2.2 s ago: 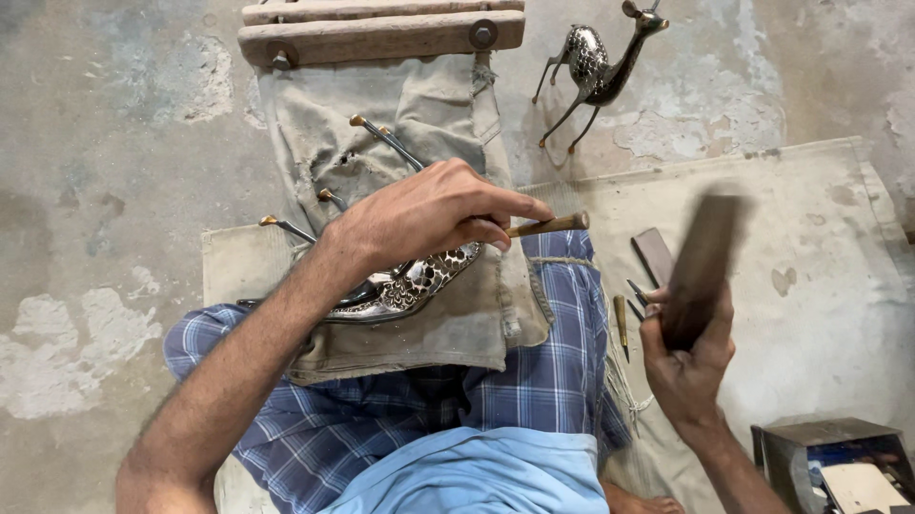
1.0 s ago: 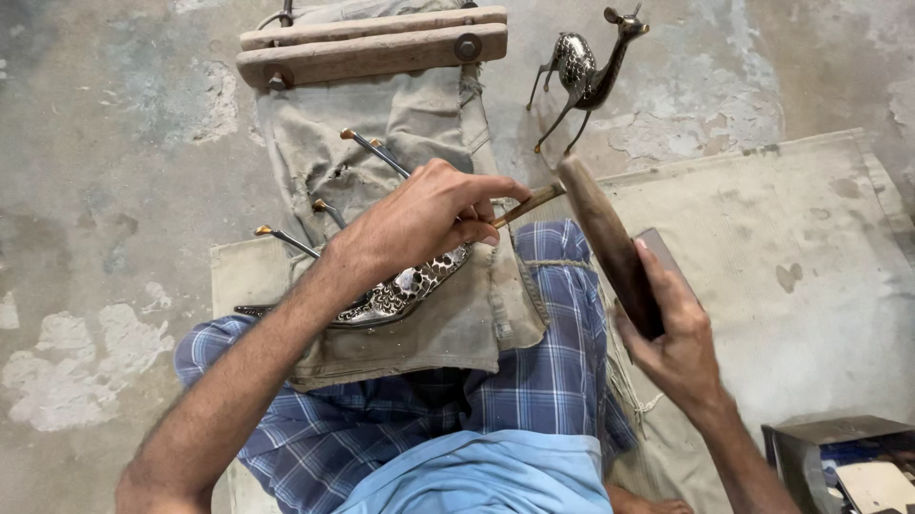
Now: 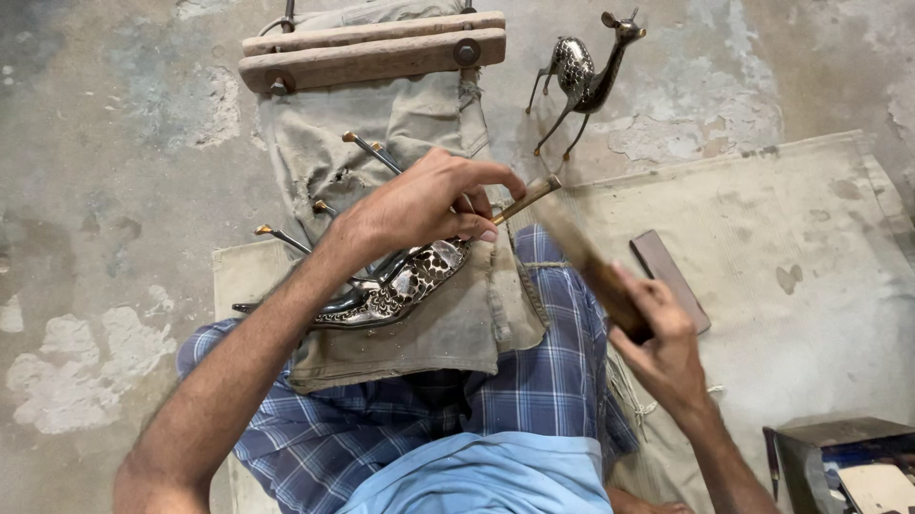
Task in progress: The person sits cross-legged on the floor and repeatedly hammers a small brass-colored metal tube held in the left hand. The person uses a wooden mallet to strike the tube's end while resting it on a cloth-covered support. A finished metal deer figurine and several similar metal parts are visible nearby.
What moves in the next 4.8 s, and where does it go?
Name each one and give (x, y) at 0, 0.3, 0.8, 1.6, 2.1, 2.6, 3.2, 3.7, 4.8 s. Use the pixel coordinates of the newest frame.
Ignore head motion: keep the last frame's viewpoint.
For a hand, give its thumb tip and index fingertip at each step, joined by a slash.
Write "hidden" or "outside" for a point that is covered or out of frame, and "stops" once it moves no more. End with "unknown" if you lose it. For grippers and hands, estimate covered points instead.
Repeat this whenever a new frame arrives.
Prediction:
wooden mallet stick: (598, 278) (629, 245) (661, 242) (622, 275) (650, 271) (633, 278) (646, 253) (597, 282) (605, 279)
right hand: (610, 326)/(622, 265) (645, 301)/(665, 238) (632, 308)/(660, 248) (622, 329)/(656, 265) (616, 331)/(652, 271) (607, 344)/(633, 281) (622, 318)/(649, 250) (600, 347)/(608, 275) (607, 341)/(634, 274)

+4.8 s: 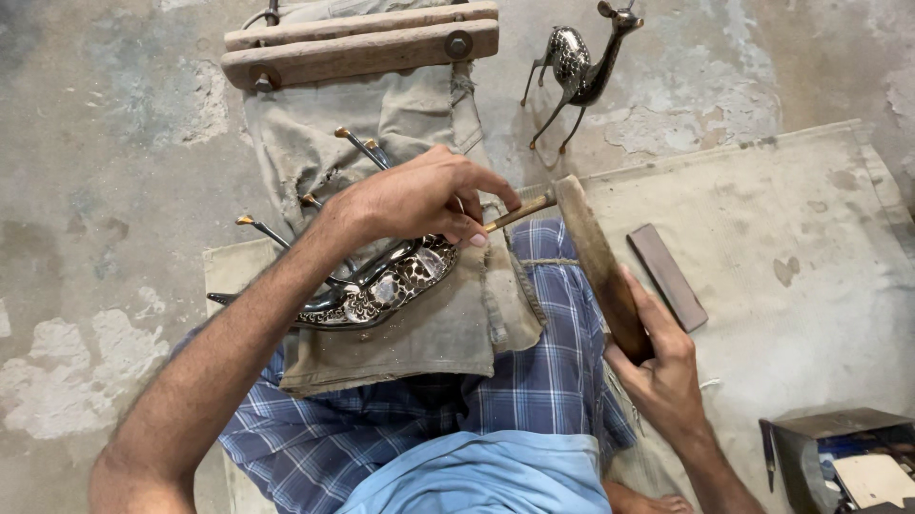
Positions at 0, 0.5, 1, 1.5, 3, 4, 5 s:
wooden mallet stick: (605, 276) (620, 278) (626, 276) (593, 285) (612, 299) (578, 221) (564, 196)
small brass-colored metal punch: (518, 214) (517, 217) (519, 217) (517, 220) (514, 178) (409, 253) (399, 245)
left hand: (486, 241)/(516, 206) (485, 242)/(521, 206) (485, 243)/(516, 210) (482, 244)/(515, 213) (475, 218)/(505, 187) (419, 271)/(398, 236) (414, 268)/(385, 233)
right hand: (608, 339)/(635, 270) (604, 338)/(637, 272) (597, 346)/(624, 281) (591, 351)/(622, 283) (601, 363)/(631, 302) (592, 241)/(566, 200) (605, 219)/(591, 166)

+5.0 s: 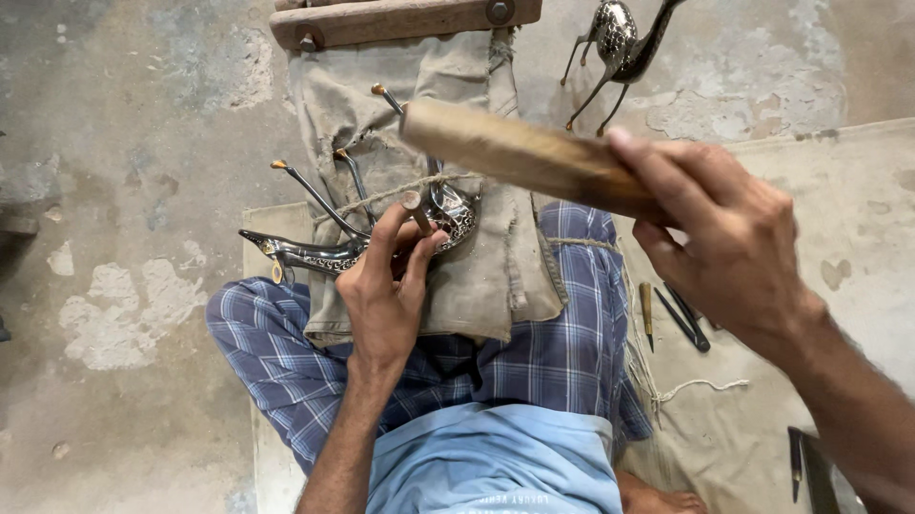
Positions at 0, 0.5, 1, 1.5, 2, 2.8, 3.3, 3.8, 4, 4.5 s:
wooden mallet stick: (586, 174) (576, 175) (606, 187) (624, 193) (614, 189) (613, 210) (611, 174) (590, 129) (596, 159) (583, 153)
small brass-colored metal punch: (417, 213) (420, 207) (425, 204) (427, 209) (431, 209) (436, 201) (430, 204) (423, 202) stops
left hand: (431, 238)/(404, 199) (433, 238)/(406, 199) (434, 235)/(412, 194) (437, 234)/(412, 192) (431, 235)/(415, 190) (444, 239)/(427, 183) (434, 237)/(421, 187) (435, 234)/(412, 190) stops
right hand: (628, 202)/(616, 144) (634, 206)/(611, 155) (633, 206)/(597, 158) (642, 201)/(612, 157) (637, 202)/(613, 150) (616, 226)/(588, 181) (641, 194)/(617, 145) (644, 191)/(627, 113) (641, 190)/(605, 129) (638, 199)/(602, 143)

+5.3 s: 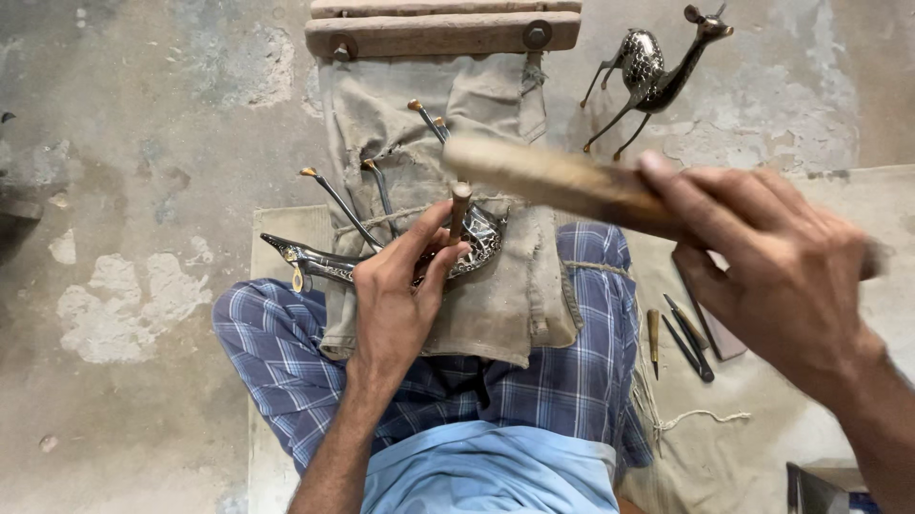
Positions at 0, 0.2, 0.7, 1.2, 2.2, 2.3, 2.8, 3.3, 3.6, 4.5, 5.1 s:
wooden mallet stick: (650, 204) (662, 213) (637, 232) (629, 196) (631, 191) (651, 156) (633, 198) (645, 217) (645, 212) (638, 217) (631, 231)
small brass-colored metal punch: (459, 213) (461, 215) (469, 210) (491, 207) (483, 203) (485, 200) (486, 197) (485, 198) (490, 196) (491, 201) (474, 192)
left hand: (456, 249)/(447, 196) (458, 248)/(449, 197) (470, 245)/(461, 193) (481, 247)/(489, 189) (476, 247)/(479, 192) (478, 242)/(479, 188) (477, 240)/(478, 186) (478, 239)/(479, 183) (478, 237)/(482, 181) (478, 243)/(486, 185) (470, 233)/(471, 178)
right hand: (673, 233)/(659, 164) (678, 234)/(662, 177) (649, 266)/(627, 199) (650, 250)/(647, 182) (652, 242)/(658, 172) (664, 239)/(668, 167) (662, 249)/(651, 179) (661, 251)/(654, 176) (661, 248)/(657, 172) (663, 259)/(657, 183) (647, 292)/(658, 224)

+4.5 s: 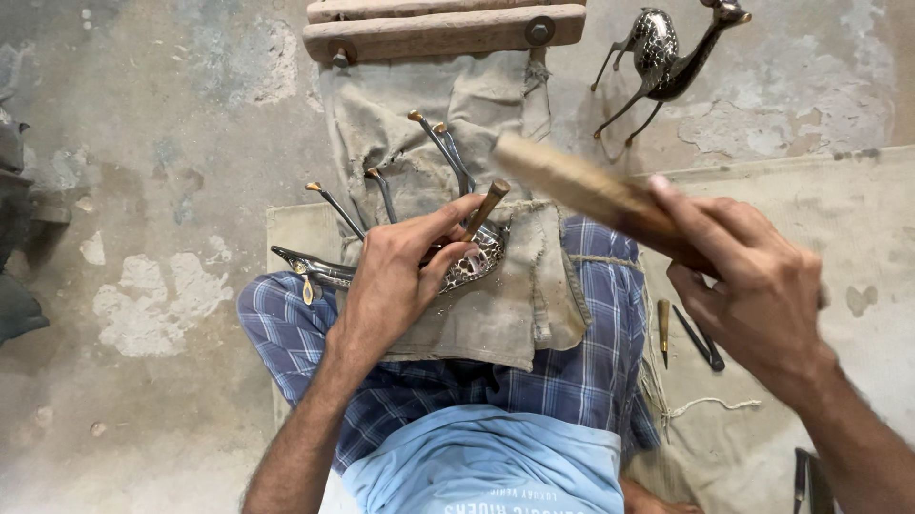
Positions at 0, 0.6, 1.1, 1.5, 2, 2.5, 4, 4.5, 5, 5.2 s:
wooden mallet stick: (646, 218) (641, 228) (599, 249) (654, 210) (643, 239) (627, 211) (669, 219) (651, 201) (667, 188) (657, 197)
small brass-colored metal punch: (486, 207) (469, 197) (511, 212) (508, 207) (502, 203) stops
left hand: (474, 250)/(481, 191) (466, 240)/(465, 183) (488, 253)/(513, 201) (486, 248)/(506, 199) (485, 242)/(496, 193) (484, 240)/(493, 187) stops
right hand: (673, 261)/(667, 184) (656, 293)/(670, 222) (614, 302)/(621, 231) (646, 285)/(669, 209) (661, 290)/(670, 211) (653, 262)/(649, 192) (686, 256)/(673, 180) (676, 256)/(673, 173) (668, 259)/(680, 176) (673, 263)/(677, 180)

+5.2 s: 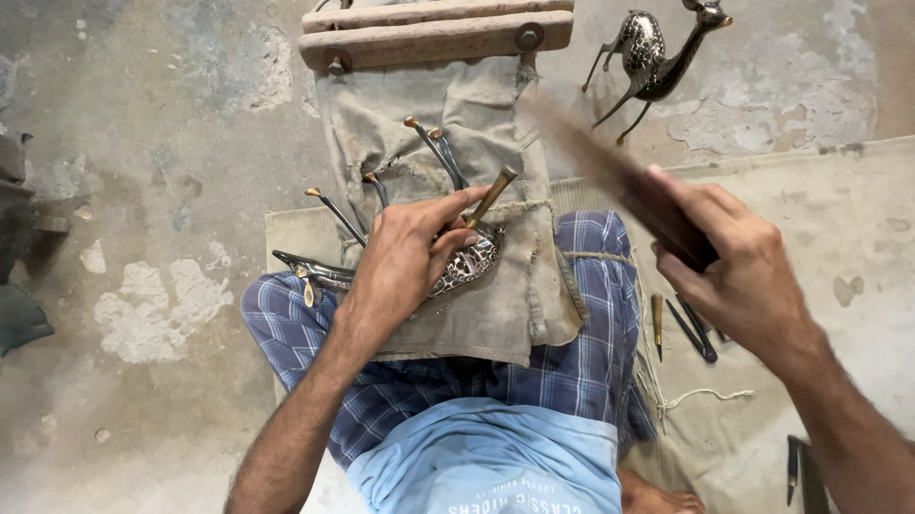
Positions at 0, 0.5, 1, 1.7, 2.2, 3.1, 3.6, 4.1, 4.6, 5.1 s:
wooden mallet stick: (640, 193) (655, 175) (716, 211) (674, 273) (691, 324) (712, 285) (683, 283) (626, 287) (632, 292) (661, 308)
small brass-colored metal punch: (490, 196) (489, 196) (481, 199) (500, 250) (508, 253) (492, 240) (489, 241) (490, 244) stops
left hand: (476, 238)/(488, 184) (474, 236)/(486, 185) (463, 238)/(477, 185) (462, 263)/(497, 241) (466, 266)/(505, 242) (462, 260)/(489, 226) (462, 259)/(489, 228) (460, 262)/(489, 235) (459, 263)/(488, 238) (460, 263)/(489, 242)
right hand: (658, 256)/(659, 176) (656, 263)/(656, 185) (632, 292)/(668, 223) (644, 312)/(690, 271) (640, 334)/(666, 290) (680, 331)/(726, 275) (671, 336)/(691, 276) (671, 340)/(674, 282) (663, 342)/(672, 291) (653, 340)/(693, 294)

